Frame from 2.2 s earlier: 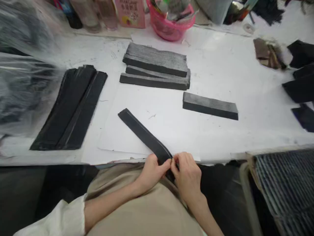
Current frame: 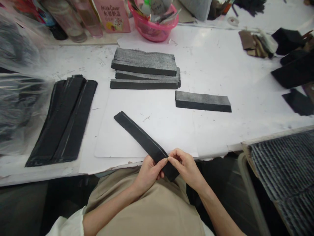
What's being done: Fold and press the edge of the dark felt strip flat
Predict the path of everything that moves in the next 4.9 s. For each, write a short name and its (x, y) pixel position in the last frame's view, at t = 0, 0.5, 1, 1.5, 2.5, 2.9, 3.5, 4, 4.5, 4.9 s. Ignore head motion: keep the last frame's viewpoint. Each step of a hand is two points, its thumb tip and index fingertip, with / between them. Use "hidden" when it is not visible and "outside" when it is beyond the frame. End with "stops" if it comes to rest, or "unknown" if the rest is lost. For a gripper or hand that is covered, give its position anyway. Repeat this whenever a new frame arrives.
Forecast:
dark felt strip with folded edge: (146, 142) (147, 142) (146, 144) (144, 143) (142, 142) (142, 140) (148, 137) (148, 133) stops
left hand: (169, 159)/(166, 167) (166, 157)/(164, 162) (165, 157)/(161, 159) (164, 156)/(163, 157) (164, 158)/(163, 157) (166, 159)/(165, 158) (170, 165)/(170, 166) (160, 149)/(165, 136) (139, 141)/(138, 122) (128, 132)/(120, 113)
right hand: (169, 157)/(171, 161) (171, 167)/(173, 166) (168, 169)/(169, 167) (167, 167)/(168, 165) (167, 164)/(167, 167) (167, 164)/(168, 168) (179, 151)/(179, 147) (164, 148)/(165, 135) (166, 152)/(170, 138) (172, 156)/(178, 142)

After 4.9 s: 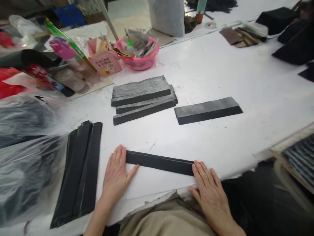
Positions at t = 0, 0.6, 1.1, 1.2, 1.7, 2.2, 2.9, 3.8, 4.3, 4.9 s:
dark felt strip with folded edge: (158, 163) (158, 163) (158, 162) (158, 163) (161, 177) (163, 182) (164, 182) (164, 188) (162, 188) (163, 186)
left hand: (138, 165)/(126, 147) (137, 166)/(124, 148) (171, 165)/(176, 159) (181, 163)/(185, 158) (187, 164)/(187, 165) (191, 165)/(189, 166) (193, 165)/(191, 166) (194, 168)/(193, 164) (191, 167)/(189, 169) (187, 171)/(188, 168)
right hand: (191, 182)/(194, 166) (201, 174)/(200, 163) (192, 171)/(197, 165) (192, 171)/(196, 164) (199, 165)/(196, 163) (202, 164)/(197, 164) (204, 161)/(198, 162) (202, 162)/(199, 164) (196, 163)/(195, 165) (198, 163)/(197, 161)

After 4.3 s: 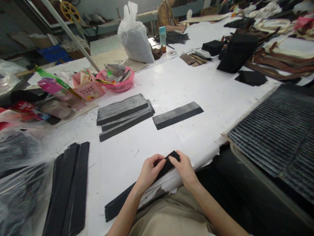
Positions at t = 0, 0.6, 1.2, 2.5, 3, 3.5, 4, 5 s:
dark felt strip with folded edge: (144, 183) (145, 181) (143, 181) hidden (69, 182) (73, 178) (76, 175) (76, 175)
wide dark felt strip with grey edge: (127, 127) (127, 127) (127, 127) (127, 127) (127, 127) (126, 124) (126, 121) (151, 159)

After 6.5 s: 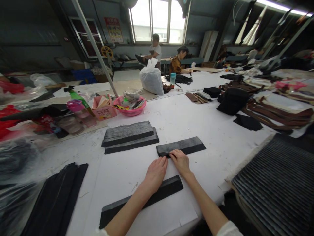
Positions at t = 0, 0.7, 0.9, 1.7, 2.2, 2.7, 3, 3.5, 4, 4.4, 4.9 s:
narrow black felt strip: (184, 151) (255, 133) (282, 126) (177, 218) (166, 207) (147, 203) (144, 203) (144, 200) stops
left hand: (162, 167)/(168, 160) (162, 163)/(166, 158) (162, 163)/(166, 158) (170, 233)/(175, 232) (136, 223)/(135, 235) (107, 224)/outside (103, 222)/(100, 231) (103, 220)/(101, 228) (105, 219)/(102, 227) stops
right hand: (171, 154)/(169, 155) (284, 129)/(275, 135) outside (169, 232)/(169, 212) (195, 191)/(197, 189) (176, 190)/(184, 197) (174, 187)/(181, 196) (174, 186)/(180, 194) stops

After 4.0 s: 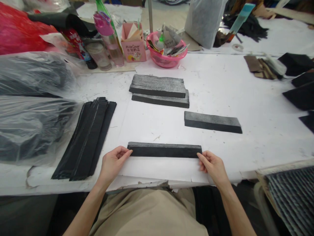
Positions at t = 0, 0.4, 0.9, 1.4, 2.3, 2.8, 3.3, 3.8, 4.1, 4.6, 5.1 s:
left hand: (132, 151)/(129, 154) (132, 151)/(129, 154) (133, 150)/(129, 154) (132, 149)/(130, 153) (132, 150)/(127, 153) (132, 151)/(127, 153) (133, 150)/(128, 154) (133, 150)/(129, 154) (132, 150)/(129, 154) (136, 154)/(142, 147) (135, 156)/(142, 148)
right hand: (198, 153)/(202, 160) (197, 153)/(202, 160) (197, 153)/(201, 161) (196, 154)/(200, 159) (196, 153)/(199, 159) (196, 153)/(199, 159) (196, 153)/(199, 158) (196, 153)/(202, 156) (196, 153)/(201, 156) (201, 153)/(204, 154) (154, 164)/(154, 149)

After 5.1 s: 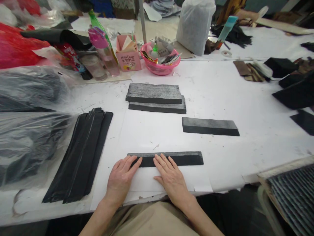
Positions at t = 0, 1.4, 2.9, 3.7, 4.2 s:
wide dark felt strip with grey edge: (165, 158) (172, 159) (171, 159) (170, 161) (165, 159)
narrow black felt strip: (165, 161) (171, 161) (171, 161) (171, 162) (166, 160)
left hand: (134, 168)/(141, 159) (143, 144)/(144, 144) (141, 141)/(143, 139) (140, 140)/(142, 141) (137, 137)/(140, 137)
right hand: (154, 175)/(153, 159) (199, 175)/(201, 175) (147, 142)/(146, 140) (145, 142)/(145, 141) (143, 139)/(143, 139)

